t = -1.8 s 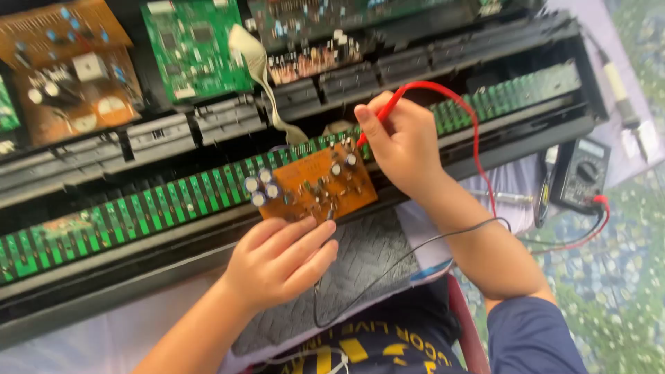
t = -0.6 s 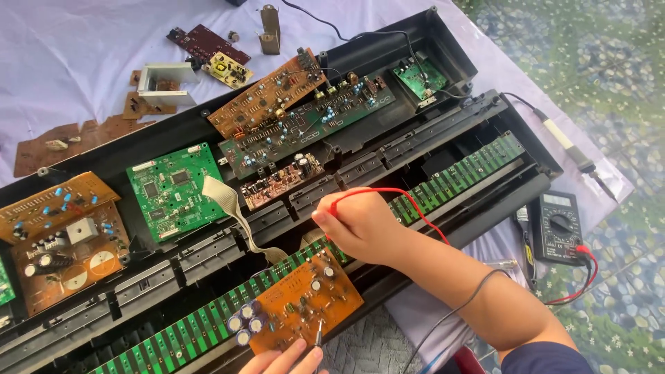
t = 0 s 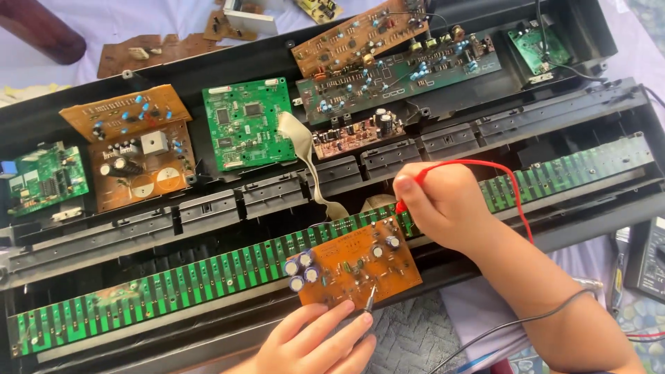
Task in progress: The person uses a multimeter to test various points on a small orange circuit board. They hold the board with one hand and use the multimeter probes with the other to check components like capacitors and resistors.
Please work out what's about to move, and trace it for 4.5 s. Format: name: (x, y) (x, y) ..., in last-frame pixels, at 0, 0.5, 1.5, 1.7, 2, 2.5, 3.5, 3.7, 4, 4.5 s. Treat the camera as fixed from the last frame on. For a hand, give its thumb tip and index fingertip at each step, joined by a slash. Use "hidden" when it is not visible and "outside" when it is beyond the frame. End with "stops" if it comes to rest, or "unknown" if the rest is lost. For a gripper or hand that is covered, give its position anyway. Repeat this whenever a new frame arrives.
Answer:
red multimeter probe: (414, 185) (410, 197) (412, 202) (434, 218) (421, 220) (416, 214) (411, 241) (413, 237) (414, 220) (419, 217)
black multimeter probe: (365, 318) (366, 323) (364, 326) stops
left hand: (369, 341)/(368, 343) (371, 343)/(368, 348) (369, 347)/(367, 349) (367, 348)/(364, 352) (367, 350)/(365, 351) (366, 352)/(364, 355) (370, 352)/(368, 353) (370, 353)/(368, 354) (369, 352)/(368, 354) (367, 353)/(372, 358)
right hand: (406, 178)/(410, 207) (396, 191)/(418, 217) (388, 199)/(411, 220) (407, 205)/(426, 224) (401, 212)/(413, 226) (386, 208)/(404, 224) (381, 232)/(399, 232) (382, 229)/(398, 231) (388, 216)/(399, 227) (391, 214)/(398, 222)

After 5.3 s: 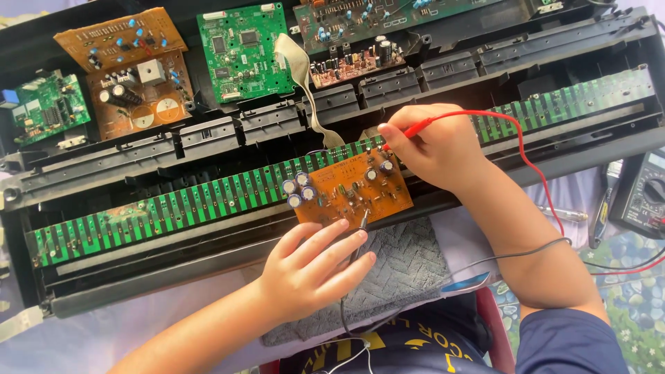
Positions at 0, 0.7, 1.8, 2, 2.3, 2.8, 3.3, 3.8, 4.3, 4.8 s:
red multimeter probe: (410, 132) (413, 132) (407, 131) (406, 124) (410, 117) (414, 110) (411, 115) (418, 111) (414, 112) (412, 113)
black multimeter probe: (356, 244) (356, 147) (357, 156) (356, 157) (357, 157) (363, 158) (369, 163) (374, 169) (379, 171) (380, 169)
left hand: (360, 262)/(369, 258) (357, 144)/(357, 144) (366, 157)/(363, 145) (366, 156)/(362, 144) (367, 155)/(363, 145) (358, 156)/(364, 145) (359, 151)/(366, 153) (360, 153)/(365, 149) (370, 155)/(370, 150) (372, 153)/(371, 148)
right hand: (385, 126)/(389, 139) (390, 128)/(394, 140) (384, 127)/(386, 138) (383, 119)/(392, 139) (386, 112)/(392, 137) (392, 105)/(397, 131) (387, 112)/(396, 137) (394, 104)/(403, 135) (390, 108)/(398, 135) (388, 109)/(397, 137)

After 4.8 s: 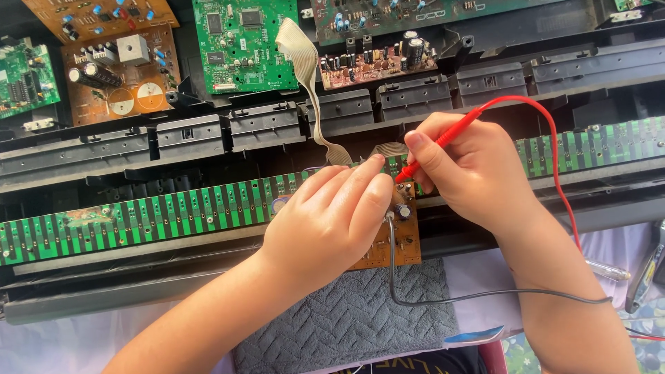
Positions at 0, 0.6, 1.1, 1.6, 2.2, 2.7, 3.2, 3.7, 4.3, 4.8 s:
red multimeter probe: (439, 143) (442, 147) (446, 144) (442, 149) (445, 167) (446, 179) (447, 201) (447, 199) (450, 196) (456, 178)
black multimeter probe: (390, 212) (379, 239) (398, 249) (386, 221) (386, 236) (385, 237) (384, 235) (383, 234) (383, 231) (372, 227)
left hand: (382, 191)/(381, 183) (389, 219)/(390, 212) (409, 231)/(398, 224) (383, 204)/(396, 208) (390, 212)/(397, 220) (395, 218)/(393, 222) (390, 217)/(396, 219) (382, 216)/(394, 221) (379, 215)/(396, 217) (376, 215)/(394, 216)
right hand: (409, 135)/(416, 169) (415, 133)/(428, 168) (417, 133)/(430, 168) (416, 137)/(422, 169) (413, 153)/(427, 180) (408, 161)/(425, 182) (405, 192)/(421, 197) (406, 182)/(424, 195) (412, 174)/(439, 194) (425, 157)/(438, 181)

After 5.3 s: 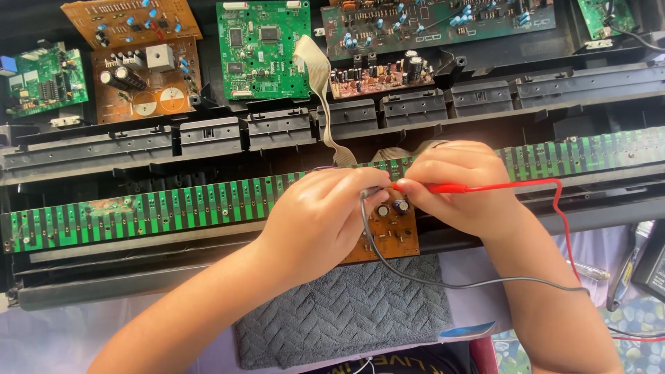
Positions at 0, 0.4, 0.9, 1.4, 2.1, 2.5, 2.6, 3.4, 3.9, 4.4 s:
red multimeter probe: (430, 188) (452, 187) (379, 227) (347, 221) (346, 224) (345, 228) (345, 229) (344, 227) stops
black multimeter probe: (371, 191) (369, 207) (237, 290) (287, 256) (287, 255) (290, 256) (290, 256) (300, 256) (295, 253) (263, 250)
left hand: (380, 194)/(381, 185) (353, 195)/(370, 187) (260, 272)/(272, 260) (298, 275)/(296, 272) (299, 274)/(297, 269) (301, 281)/(300, 279) (304, 284)/(304, 280) (313, 279)/(327, 264) (306, 286)/(319, 270) (270, 266)/(276, 261)
right hand: (398, 184)/(410, 188) (419, 178)/(426, 182) (368, 229)/(370, 221) (334, 226)/(340, 218) (341, 233)/(339, 219) (338, 236)/(336, 220) (338, 237)/(336, 221) (336, 238)/(337, 222) (342, 235)/(341, 221) (341, 232)/(339, 218)

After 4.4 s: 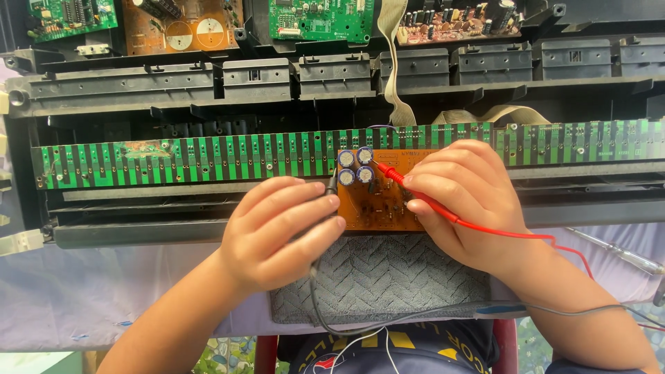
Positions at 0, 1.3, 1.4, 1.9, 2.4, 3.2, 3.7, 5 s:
red multimeter probe: (418, 192) (425, 215) (420, 218) (421, 214) (417, 197) (419, 214) (420, 217) (425, 214)
black multimeter probe: (325, 213) (336, 219) (340, 222) (348, 228) (344, 224) (353, 226) (359, 222) (361, 222)
left hand: (333, 231)/(339, 226) (341, 235)/(348, 232) (348, 237)/(354, 235) (349, 232)/(362, 238) (349, 233)/(353, 237) (358, 249)/(362, 243) (363, 253)/(362, 251) (369, 260)/(367, 258)
right hand: (414, 202)/(409, 186) (421, 225)/(413, 205) (417, 234)/(411, 208) (419, 232)/(410, 207) (414, 206)/(408, 192) (417, 226)/(408, 208) (421, 230)/(412, 211) (424, 223)/(416, 208)

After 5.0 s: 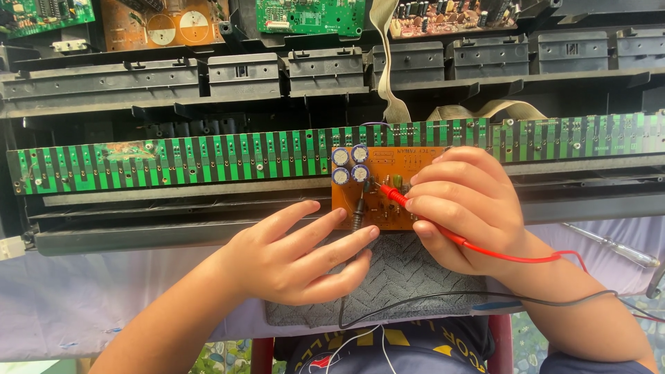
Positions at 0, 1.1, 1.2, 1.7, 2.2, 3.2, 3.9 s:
red multimeter probe: (421, 216) (422, 215) (422, 215) (420, 214) (428, 224) (420, 236) (427, 293)
black multimeter probe: (355, 224) (359, 227) (359, 227) (360, 227) (356, 238) (374, 251) (363, 265)
left hand: (364, 264)/(362, 262) (366, 270)/(352, 264) (366, 271)/(353, 262) (367, 272)/(355, 260) (362, 281)/(356, 270) (373, 305)/(375, 284) (364, 296)/(383, 264)
right hand: (420, 226)/(412, 209) (419, 230)/(410, 211) (418, 230)/(410, 210) (420, 228)/(410, 211) (430, 239)/(415, 216) (416, 251)/(409, 231) (415, 325)/(429, 295)

